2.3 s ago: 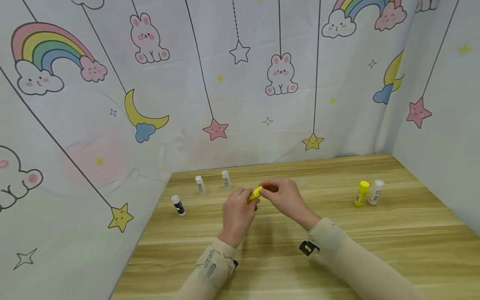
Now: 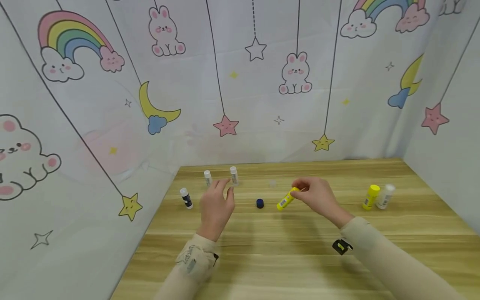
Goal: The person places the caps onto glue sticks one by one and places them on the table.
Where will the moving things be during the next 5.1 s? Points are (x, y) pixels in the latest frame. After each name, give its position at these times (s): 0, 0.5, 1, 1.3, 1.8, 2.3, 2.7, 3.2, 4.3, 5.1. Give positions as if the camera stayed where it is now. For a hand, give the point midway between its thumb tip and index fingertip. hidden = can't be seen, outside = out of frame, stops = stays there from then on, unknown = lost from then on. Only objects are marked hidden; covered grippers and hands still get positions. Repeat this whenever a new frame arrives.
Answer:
yellow glue stick: (286, 201) (299, 201) (310, 203) (318, 203) (331, 204) (342, 201) (347, 202) (351, 201) stops
yellow cap: (295, 192) (307, 191) (318, 193) (325, 192) (338, 193) (348, 191) (352, 192) (356, 190) stops
navy glue stick: (187, 198) (187, 198) (187, 198) (187, 198) (187, 198) (187, 198) (187, 198) (184, 195) (187, 191) (195, 187)
left hand: (228, 183) (215, 182) (201, 182) (195, 183) (189, 182) (189, 183) (185, 185) (184, 192) (189, 189) (196, 186)
right hand: (286, 191) (298, 190) (309, 190) (315, 191) (327, 192) (337, 190) (342, 191) (345, 190) (345, 183) (313, 182)

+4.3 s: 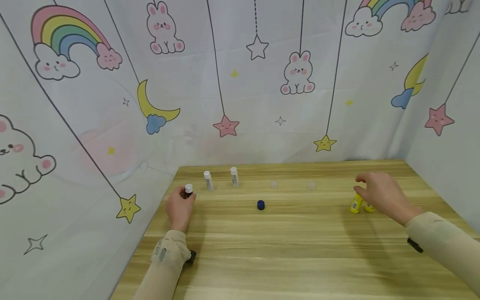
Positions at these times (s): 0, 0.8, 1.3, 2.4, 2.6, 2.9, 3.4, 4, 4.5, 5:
navy glue stick: (187, 193) (195, 189) (202, 189) (213, 188) (215, 188) (219, 186) (223, 185) (231, 182) (238, 181) (244, 185)
navy cap: (261, 204) (261, 204) (261, 204) (261, 204) (261, 204) (261, 204) (261, 203) (267, 196) (271, 189) (272, 185)
left hand: (189, 190) (197, 187) (203, 188) (214, 185) (216, 186) (219, 186) (223, 184) (230, 182) (237, 180) (243, 184)
right hand: (348, 185) (315, 184) (296, 184) (265, 193) (261, 195) (255, 199) (253, 203) (259, 195) (265, 189) (267, 183)

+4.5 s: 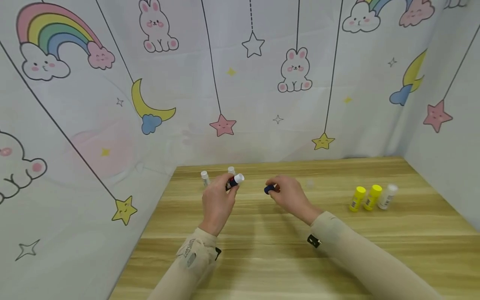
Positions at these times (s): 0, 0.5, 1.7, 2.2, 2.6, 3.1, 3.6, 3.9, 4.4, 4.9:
navy glue stick: (235, 182) (240, 185) (252, 189) (256, 191) stops
left hand: (234, 181) (240, 184) (250, 189) (254, 191) (255, 192) stops

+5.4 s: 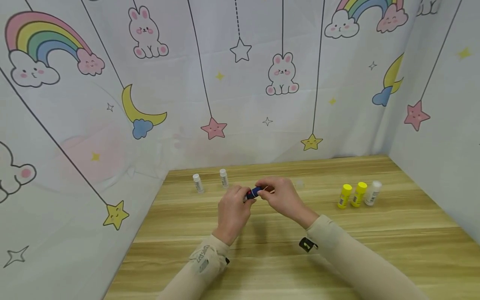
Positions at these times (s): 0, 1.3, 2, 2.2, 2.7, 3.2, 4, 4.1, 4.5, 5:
navy glue stick: (251, 195) (256, 193) (266, 199) (271, 200) (282, 202) (294, 203) (308, 202) (311, 202) (317, 201) (324, 199)
navy cap: (256, 191) (265, 188) (276, 191) (281, 192) (291, 193) (303, 194) (318, 192) (320, 191) (326, 191) (332, 189)
left hand: (249, 194) (257, 188) (240, 175) (235, 174) (229, 171) (225, 169) (221, 169) (220, 170) (220, 173) (221, 175)
right hand: (252, 189) (259, 185) (267, 191) (271, 191) (282, 192) (294, 192) (308, 192) (309, 191) (315, 191) (320, 189)

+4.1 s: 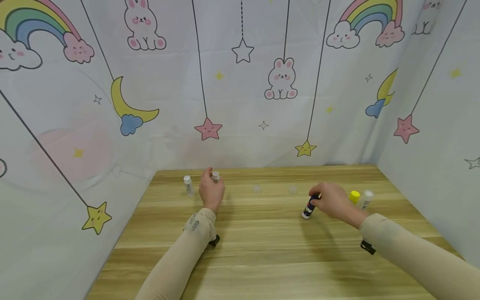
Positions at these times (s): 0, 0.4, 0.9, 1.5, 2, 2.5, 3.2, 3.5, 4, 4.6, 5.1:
navy glue stick: (309, 209) (315, 208) (322, 207) (325, 208) stops
navy cap: (315, 197) (320, 198) (326, 196) stops
small white glue stick: (216, 178) (215, 177) (216, 178) (217, 177) (219, 176) (219, 174) (222, 175) (223, 176) (226, 178) (228, 181) (230, 182)
left hand: (214, 172) (213, 175) (214, 178) (217, 178) (217, 176) (218, 174) (221, 174) (221, 175) (225, 179) (227, 180) (229, 181)
right hand: (305, 198) (310, 198) (316, 196) (318, 195) (315, 185) (292, 181) (281, 187) (282, 192) (281, 192) (283, 190) (285, 187)

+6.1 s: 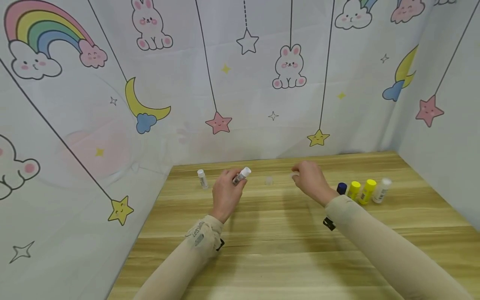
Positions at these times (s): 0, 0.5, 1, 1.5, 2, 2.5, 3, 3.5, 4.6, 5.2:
small white glue stick: (242, 175) (243, 176) (243, 177) (246, 178) (249, 180) (252, 181) (255, 181) (257, 182) stops
clear plastic cap: (295, 174) (290, 174) (285, 173) (282, 174) (277, 175) (272, 176) (270, 176) (268, 177) stops
left hand: (241, 175) (241, 177) (242, 178) (244, 178) (247, 180) (250, 181) (252, 181) (253, 183) stops
right hand: (287, 172) (284, 172) (279, 171) (275, 173) (271, 174) (268, 174) (266, 175) stops

